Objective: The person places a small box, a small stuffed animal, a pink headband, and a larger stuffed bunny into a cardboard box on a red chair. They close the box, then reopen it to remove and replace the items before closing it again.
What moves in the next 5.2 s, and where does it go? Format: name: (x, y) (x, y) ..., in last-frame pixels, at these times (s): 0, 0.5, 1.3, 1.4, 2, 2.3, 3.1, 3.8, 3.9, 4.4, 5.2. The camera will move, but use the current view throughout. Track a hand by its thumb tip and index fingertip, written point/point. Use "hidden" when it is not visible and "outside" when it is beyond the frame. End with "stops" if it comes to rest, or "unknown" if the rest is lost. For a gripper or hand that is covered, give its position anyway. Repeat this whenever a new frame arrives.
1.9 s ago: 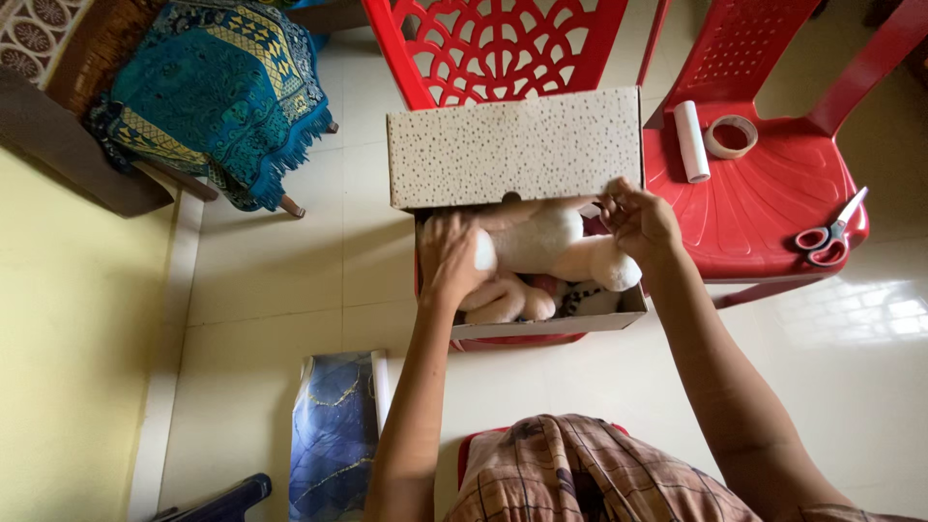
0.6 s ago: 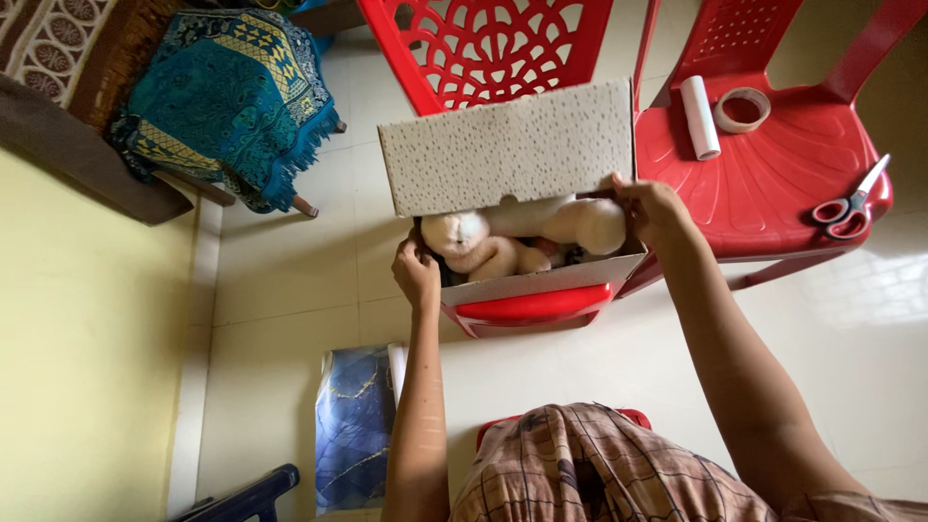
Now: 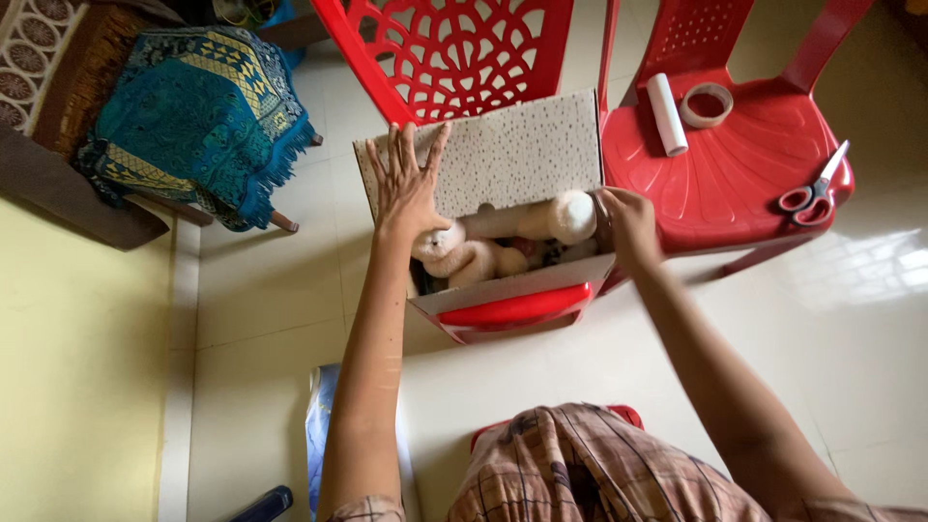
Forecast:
dotted cardboard box with hinged lid: (490, 206) (488, 191) (502, 210) (506, 218) (502, 223) (502, 224) (504, 229) (496, 209) (497, 207) (494, 221) (496, 218)
large pale pink stuffed bunny: (496, 236) (494, 228) (512, 268) stops
left hand: (448, 239)/(439, 125) (447, 231)/(463, 106) (489, 283)/(498, 161) (495, 290)/(502, 182) (359, 245)/(397, 252) (370, 209)/(408, 209) (393, 235)/(391, 201) (480, 255)/(461, 217) (484, 255)/(465, 216) (471, 230)/(448, 211) (472, 222)/(459, 200)
right hand: (606, 191)/(606, 190) (514, 275)/(498, 261) (562, 273)/(571, 252) (563, 269)/(593, 248) (625, 242)/(631, 197) (624, 248)/(633, 220) (621, 272)/(648, 209) (576, 256)/(590, 233) (575, 255)/(590, 233) (548, 238)/(555, 216) (486, 234)/(489, 195)

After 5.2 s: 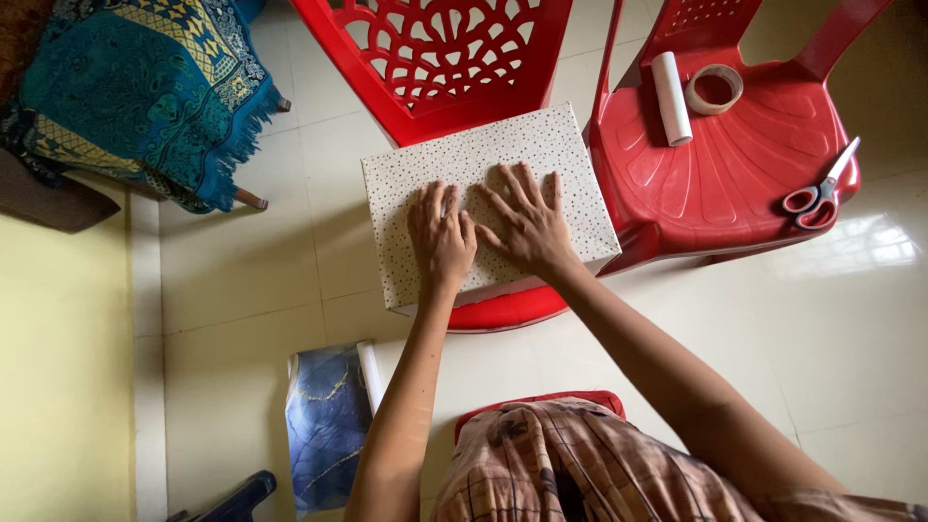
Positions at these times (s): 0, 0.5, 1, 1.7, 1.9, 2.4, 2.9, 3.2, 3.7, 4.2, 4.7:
dotted cardboard box with hinged lid: (490, 207) (487, 215) (488, 204) (476, 182) (481, 191) (485, 210) (496, 213) (481, 180) (476, 144) (477, 154) (458, 149)
large pale pink stuffed bunny: (512, 276) (512, 276) (512, 276) (512, 276) (512, 276) (512, 276) (512, 276) (512, 276) (512, 276) (482, 198) (659, 86)
left hand: (464, 211)/(450, 187) (449, 250)/(414, 213) (492, 215)/(452, 176) (506, 220)/(480, 167) (506, 218)/(480, 169) (465, 237)/(447, 210) (355, 280)/(359, 263) (305, 196)/(307, 172) (335, 145)/(326, 128) (357, 160)/(333, 151) (314, 161)/(323, 134)
right hand: (480, 226)/(483, 183) (562, 230)/(594, 173) (569, 209)/(605, 157) (528, 197)/(531, 149) (530, 202)/(530, 158) (559, 209)/(566, 179) (647, 210)/(616, 193) (672, 113)/(627, 88) (521, 176)/(533, 151) (493, 206)/(495, 166) (610, 162)/(655, 103)

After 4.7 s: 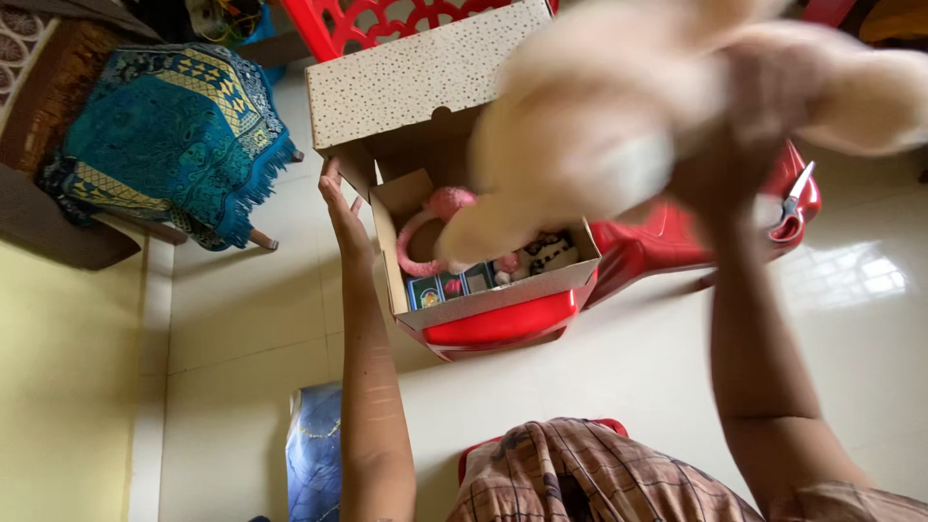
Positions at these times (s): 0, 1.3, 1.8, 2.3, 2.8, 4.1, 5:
large pale pink stuffed bunny: (631, 109) (651, 152) stops
fluffy pink headband: (432, 229) (460, 214) (462, 211) (462, 207) (458, 202) (468, 199) (481, 204)
left hand: (324, 184)/(333, 161) (372, 189)/(376, 171) (379, 193)/(356, 173) (391, 200)/(345, 181) (405, 205)/(346, 184) (403, 207)/(346, 184) (376, 198)/(338, 181)
right hand: (596, 181)/(634, 128) (462, 244)/(449, 241) (459, 247)/(446, 244) (498, 219)/(482, 208) (498, 249)/(473, 239) (454, 263)/(433, 243) (530, 232)/(509, 195)

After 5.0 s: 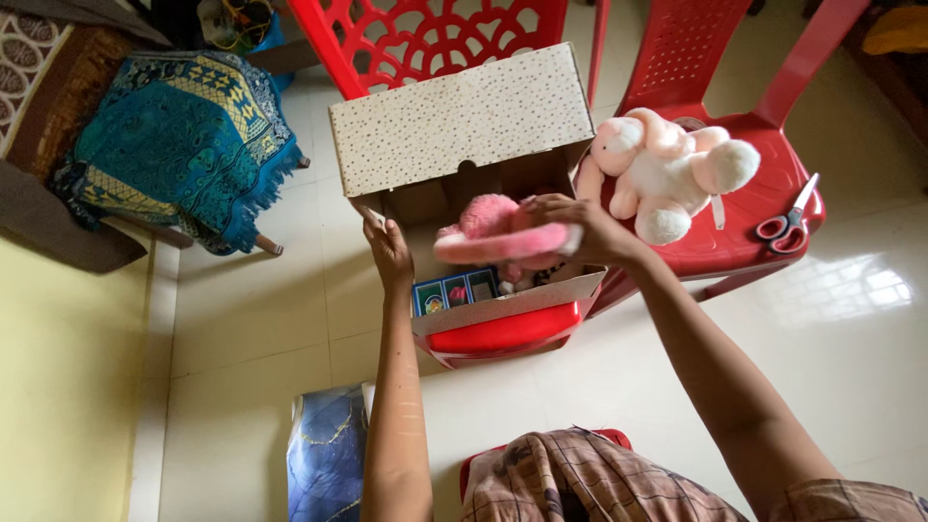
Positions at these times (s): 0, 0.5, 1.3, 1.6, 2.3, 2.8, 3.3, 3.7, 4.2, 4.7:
dotted cardboard box with hinged lid: (478, 196) (477, 193) (459, 204) (451, 201) (470, 199) (475, 197) (466, 196) (466, 194) (473, 192) (475, 197)
fluffy pink headband: (500, 232) (806, 90) (834, 88) (774, 152) (764, 152) stops
small pink and white plush toy: (512, 276) (512, 276) (512, 276) (512, 276) (498, 260) (514, 211) (735, 229) (726, 209) stops
left hand: (391, 219)/(353, 202) (393, 214)/(351, 201) (385, 222)/(338, 207) (378, 225)/(333, 213) (394, 217)/(344, 201) (401, 220)/(362, 208) (398, 215)/(345, 200) (402, 220)/(353, 205) stops
right hand: (547, 257)/(527, 221) (728, 143)/(747, 105) (841, 123)/(852, 124) (744, 194)/(744, 182) (510, 259)/(500, 237) (517, 217)/(524, 171) (727, 238)/(768, 205) (658, 238)/(672, 229) (473, 295)/(477, 275) (469, 294)/(481, 283)

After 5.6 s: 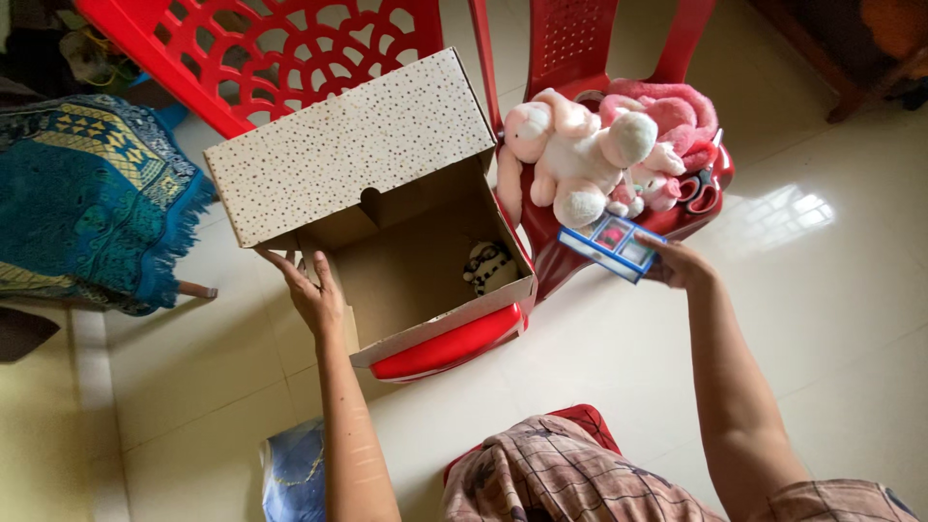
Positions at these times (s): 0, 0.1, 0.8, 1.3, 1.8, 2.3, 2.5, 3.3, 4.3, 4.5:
dotted cardboard box with hinged lid: (389, 215) (386, 216) (378, 217) (382, 219) (384, 225) (385, 233) (389, 242) (396, 256) (391, 231) (391, 231)
large pale pink stuffed bunny: (576, 157) (576, 157) (576, 157) (576, 157) (576, 157) (588, 119) (637, 113) (409, 293) (419, 278) (422, 279)
small blue box: (609, 245) (609, 231) (605, 222) stops
small black and white plush toy: (489, 267) (489, 267) (475, 273) (652, 213) (635, 185) stops
left hand: (319, 251)/(259, 248) (319, 253)/(258, 249) (320, 255)/(258, 253) (320, 258)/(251, 256) (325, 260)/(254, 257) (325, 261)/(261, 257) (330, 264)/(269, 257) (303, 287)/(291, 264) (391, 327)/(341, 311) (413, 328)/(399, 314)
right hand: (640, 235)/(638, 243) (635, 218)/(641, 228) (466, 289)/(452, 257) (618, 205)/(615, 189) (587, 189)/(616, 140) (598, 112)/(634, 77) (642, 84)/(682, 21) (505, 281)/(506, 219) (473, 321)/(468, 267) (477, 311)/(479, 272)

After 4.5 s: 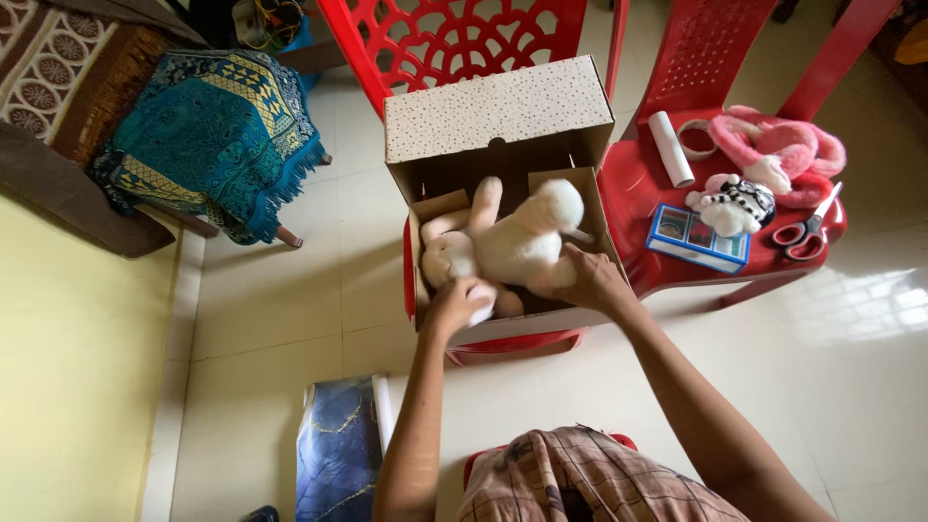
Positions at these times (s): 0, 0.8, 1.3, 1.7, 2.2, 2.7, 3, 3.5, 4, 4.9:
large pale pink stuffed bunny: (510, 251) (512, 250) (509, 268) (506, 275) (501, 266) (494, 272) (499, 277) (501, 278) (502, 278) (511, 281)
small blue box: (699, 239) (699, 239) (699, 239) (699, 239) (691, 232) (673, 224) (615, 157) (527, 215) (531, 220) (559, 220)
left hand: (487, 296)/(476, 281) (471, 278)/(463, 233) (497, 286)/(495, 217) (523, 283)/(513, 224) (532, 291)/(527, 215) (517, 301)/(526, 233) (521, 302)/(531, 237) (525, 302)/(530, 247) (511, 282)/(520, 244) (517, 273)/(498, 220)
right hand: (552, 294)/(562, 259) (559, 218)/(535, 205) (548, 246)/(533, 229) (543, 272)/(520, 250) (662, 257)/(667, 197) (655, 250)/(669, 194) (609, 219)/(621, 126) (534, 247)/(519, 183) (529, 225)/(511, 196) (553, 269)/(549, 228)

